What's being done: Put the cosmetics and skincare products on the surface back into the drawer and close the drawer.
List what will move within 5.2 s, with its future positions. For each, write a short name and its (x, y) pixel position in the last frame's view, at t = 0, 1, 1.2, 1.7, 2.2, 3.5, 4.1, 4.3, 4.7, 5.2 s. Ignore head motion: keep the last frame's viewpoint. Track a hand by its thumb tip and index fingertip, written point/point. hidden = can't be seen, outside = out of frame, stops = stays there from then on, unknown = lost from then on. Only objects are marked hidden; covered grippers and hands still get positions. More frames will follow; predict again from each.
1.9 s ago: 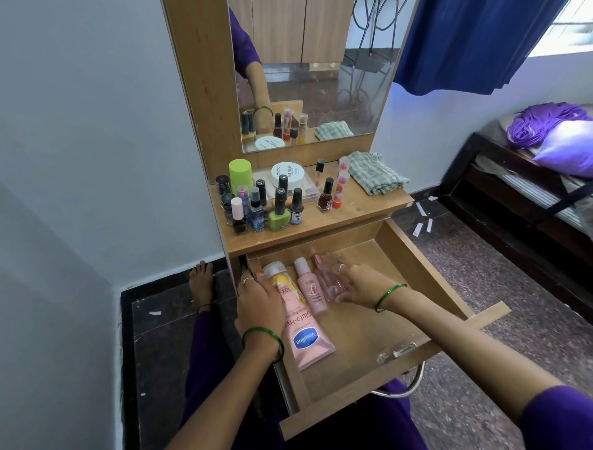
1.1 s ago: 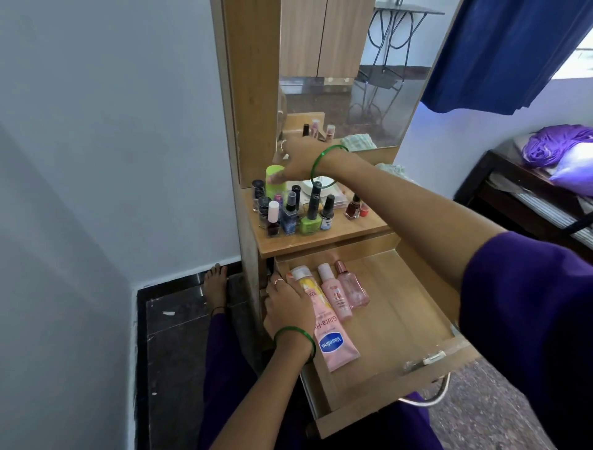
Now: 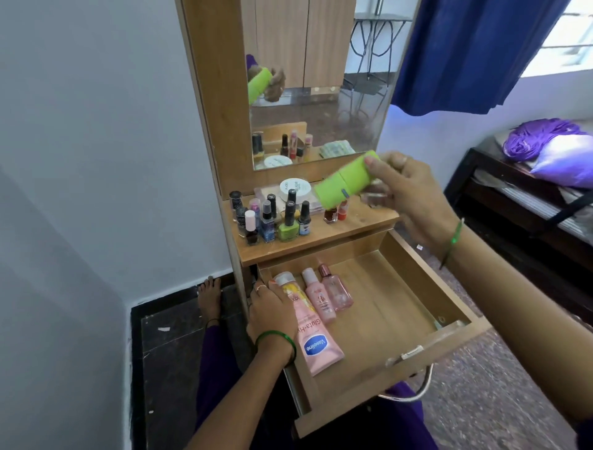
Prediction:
lime green bottle: (347, 180) (357, 276) (351, 277) stops
round white jar: (295, 188) (295, 188) (295, 188) (295, 188) (295, 188) (295, 188) (292, 188) (293, 179) (355, 232) (358, 332)
left hand: (269, 280)/(271, 290) (271, 280)/(271, 291) (270, 280)/(271, 292) (271, 281)/(271, 293) (271, 280)/(272, 293) (279, 287)/(269, 287) stops
right hand: (363, 160)/(359, 165) (342, 273)/(354, 270) (338, 277)/(350, 266) (340, 281)/(354, 265) (358, 305)/(359, 273) (331, 178)/(330, 170) (293, 200)/(287, 175) (292, 190)/(288, 163) (349, 252)/(334, 208) (351, 353)/(352, 315)

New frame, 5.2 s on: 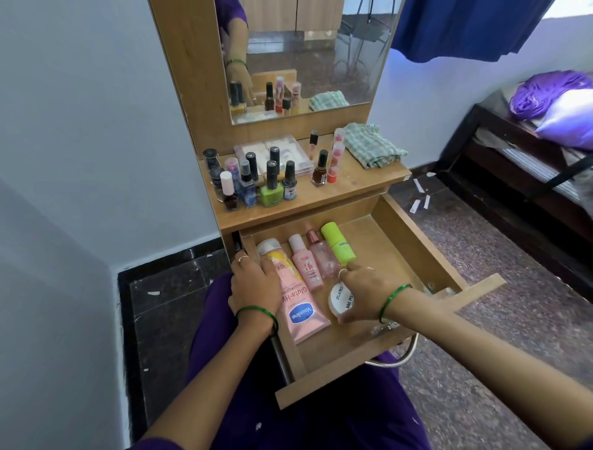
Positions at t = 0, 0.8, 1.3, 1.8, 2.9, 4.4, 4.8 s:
clear flat plastic box: (273, 156) (273, 156) (272, 157) (272, 156) (262, 124) (386, 271) (388, 279)
right hand: (337, 321)/(339, 283) (306, 151)/(314, 146) (289, 167)/(281, 154) (293, 178)/(278, 152) (278, 119)/(276, 102) (409, 270)/(399, 255) (413, 295)/(403, 268)

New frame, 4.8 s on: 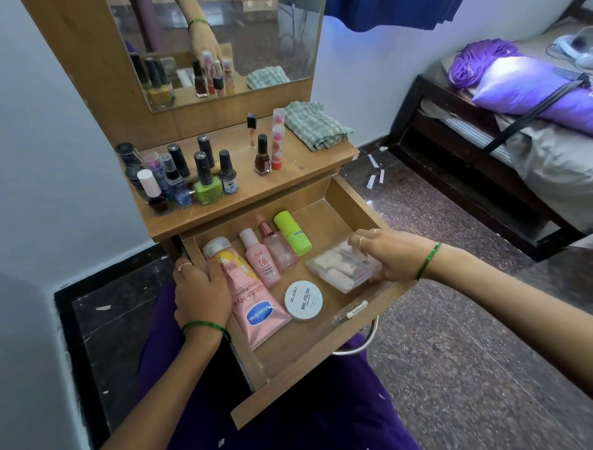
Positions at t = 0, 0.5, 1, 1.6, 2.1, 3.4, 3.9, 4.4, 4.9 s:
clear flat plastic box: (344, 265) (338, 268) (338, 271) stops
pink lip balm with red base: (277, 148) (277, 148) (277, 148) (277, 148) (277, 148) (312, 194) (299, 200) (295, 204) (292, 206)
right hand: (370, 277)/(358, 251) (365, 279)/(341, 244) (369, 266)/(362, 267) (321, 284)/(332, 253) (326, 286)/(335, 256) (315, 196)/(311, 191) (298, 211)/(296, 202) (293, 211)/(299, 201) (315, 167)/(312, 158)

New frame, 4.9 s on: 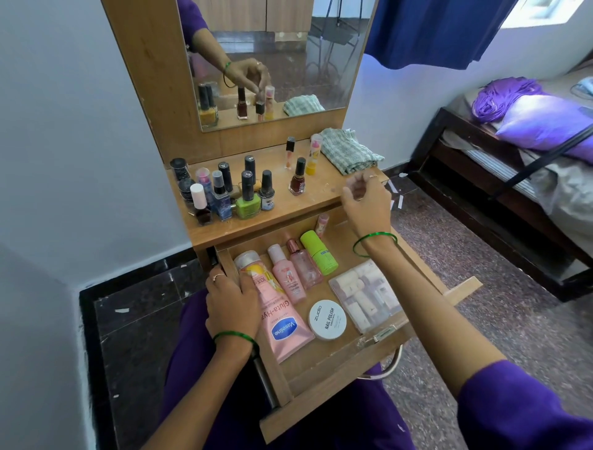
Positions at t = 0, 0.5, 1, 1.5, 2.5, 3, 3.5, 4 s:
pink lip balm with yellow base: (313, 155) (313, 153) (356, 193) (337, 228) (327, 226) stops
pink lip balm with blue base: (206, 183) (206, 183) (206, 183) (206, 183) (206, 183) (206, 183) (206, 183) (199, 169)
right hand: (348, 191)/(346, 182) (325, 182)/(309, 161) (350, 203)/(357, 198) (336, 236)/(340, 228) (331, 234)/(337, 224) (339, 198)/(344, 200) (199, 174)/(188, 158) (202, 164)/(186, 159)

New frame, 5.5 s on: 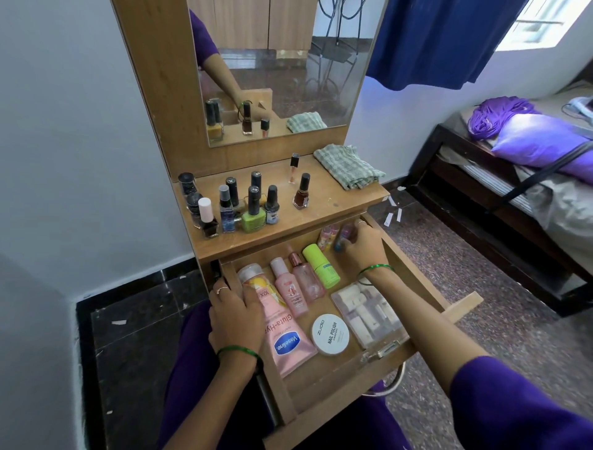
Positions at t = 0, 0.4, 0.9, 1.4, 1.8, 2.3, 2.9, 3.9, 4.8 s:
dark red nail polish: (302, 193) (302, 193) (302, 193) (302, 192) (315, 202) (359, 237) (345, 237) stops
slim peach bottle with black cap: (294, 169) (294, 169) (294, 169) (294, 169) (294, 169) (294, 169) (294, 169) (294, 169) (370, 240)
right hand: (346, 241)/(347, 235) (341, 243)/(345, 236) (356, 234)/(351, 229) (299, 199)/(309, 182) (310, 198)/(321, 208) (358, 234)/(362, 240) (349, 240)/(351, 235) (297, 175)/(306, 155) (366, 247)/(363, 246)

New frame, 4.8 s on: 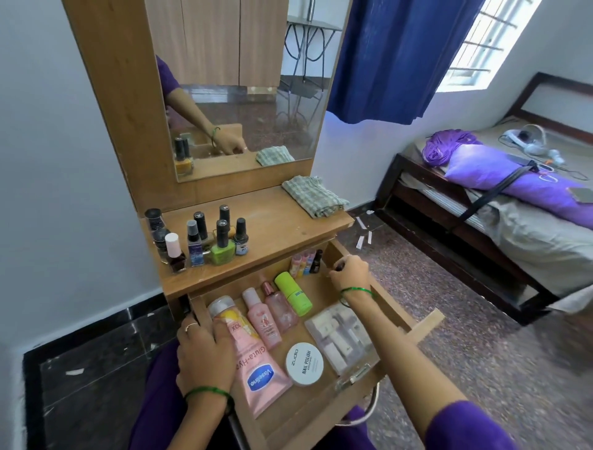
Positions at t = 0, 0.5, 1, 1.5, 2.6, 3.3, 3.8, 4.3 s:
slim peach bottle with black cap: (339, 264) (327, 262) (326, 258) (327, 257) hidden hidden hidden hidden
grey nail polish with black cap: (241, 238) (241, 238) (241, 238) (241, 238) (294, 250) (307, 274) (302, 274) (296, 276)
right hand: (336, 272)/(334, 271) (330, 267)/(330, 266) (325, 268)/(330, 261) (331, 268)/(334, 257) (294, 242)/(304, 245) (304, 273)/(313, 274) (302, 276)/(308, 270) (261, 231)/(255, 210)

